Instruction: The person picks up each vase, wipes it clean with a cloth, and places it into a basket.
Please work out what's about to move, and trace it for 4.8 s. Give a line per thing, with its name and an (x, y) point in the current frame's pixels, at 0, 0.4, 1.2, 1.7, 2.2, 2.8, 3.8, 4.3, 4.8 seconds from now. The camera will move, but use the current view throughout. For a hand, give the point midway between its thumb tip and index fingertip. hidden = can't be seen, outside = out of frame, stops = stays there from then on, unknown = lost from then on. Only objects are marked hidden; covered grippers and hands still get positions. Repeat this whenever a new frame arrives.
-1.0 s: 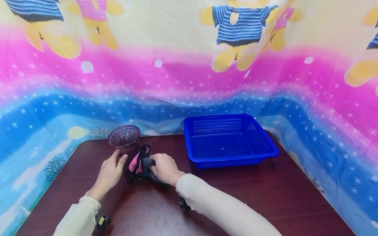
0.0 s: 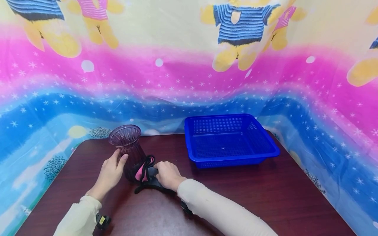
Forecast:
pink and dark gray cloth: (148, 174) (148, 174) (148, 174) (149, 174) (149, 174) (149, 174) (146, 167) (144, 160) (142, 157)
right hand: (157, 176) (157, 176) (157, 176) (158, 176) (158, 176) (158, 177) (154, 168) (151, 159) (149, 159)

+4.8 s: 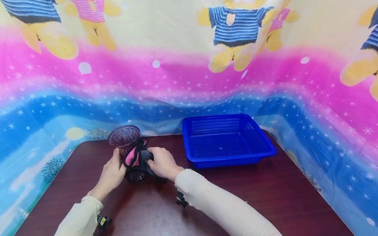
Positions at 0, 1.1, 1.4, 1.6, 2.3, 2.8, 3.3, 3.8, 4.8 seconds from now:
pink and dark gray cloth: (140, 158) (147, 175) (147, 174) (145, 170) (140, 157) (142, 162) (146, 170) (147, 174) (141, 161)
right hand: (147, 159) (155, 176) (155, 175) (152, 172) (147, 159) (148, 163) (154, 173) (156, 177) (148, 159)

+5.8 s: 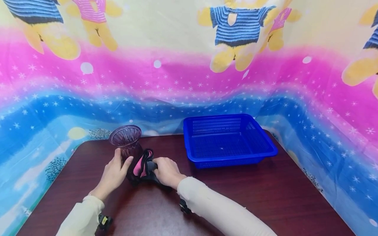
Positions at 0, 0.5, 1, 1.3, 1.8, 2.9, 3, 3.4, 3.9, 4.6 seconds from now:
pink and dark gray cloth: (146, 168) (149, 174) (147, 172) (145, 166) (141, 158) (147, 169) (147, 170) (149, 173) (148, 172) (144, 163)
right hand: (154, 170) (157, 175) (156, 172) (152, 167) (149, 159) (154, 171) (155, 173) (157, 175) (156, 173) (151, 161)

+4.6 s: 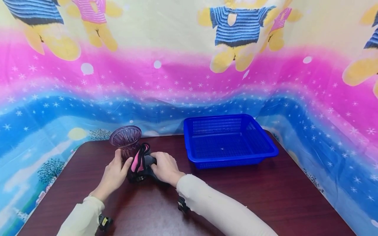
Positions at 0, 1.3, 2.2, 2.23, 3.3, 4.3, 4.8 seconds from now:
pink and dark gray cloth: (144, 163) (146, 166) (149, 174) stops
right hand: (151, 161) (152, 168) (157, 176) stops

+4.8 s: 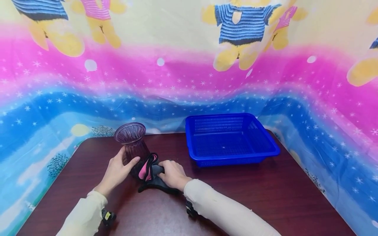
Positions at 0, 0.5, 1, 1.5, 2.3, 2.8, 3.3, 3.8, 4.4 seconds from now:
pink and dark gray cloth: (152, 172) (151, 172) (150, 166) (146, 156) (145, 154) (150, 164) (151, 171) (151, 166) (146, 156)
right hand: (159, 173) (158, 171) (157, 165) (153, 156) (152, 155) (156, 164) (159, 172) (158, 168) (153, 156)

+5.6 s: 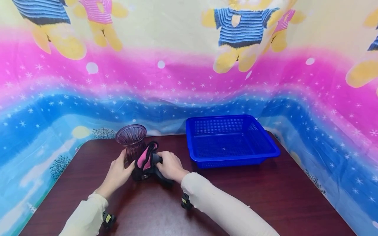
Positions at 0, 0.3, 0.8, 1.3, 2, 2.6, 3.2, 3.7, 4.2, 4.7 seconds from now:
pink and dark gray cloth: (149, 162) (152, 167) (153, 167) (149, 156) (149, 154) (152, 165) (154, 169) (150, 160) (146, 154) (150, 161)
right hand: (156, 162) (160, 169) (160, 167) (156, 156) (154, 154) (158, 165) (161, 171) (156, 160) (153, 155) (156, 162)

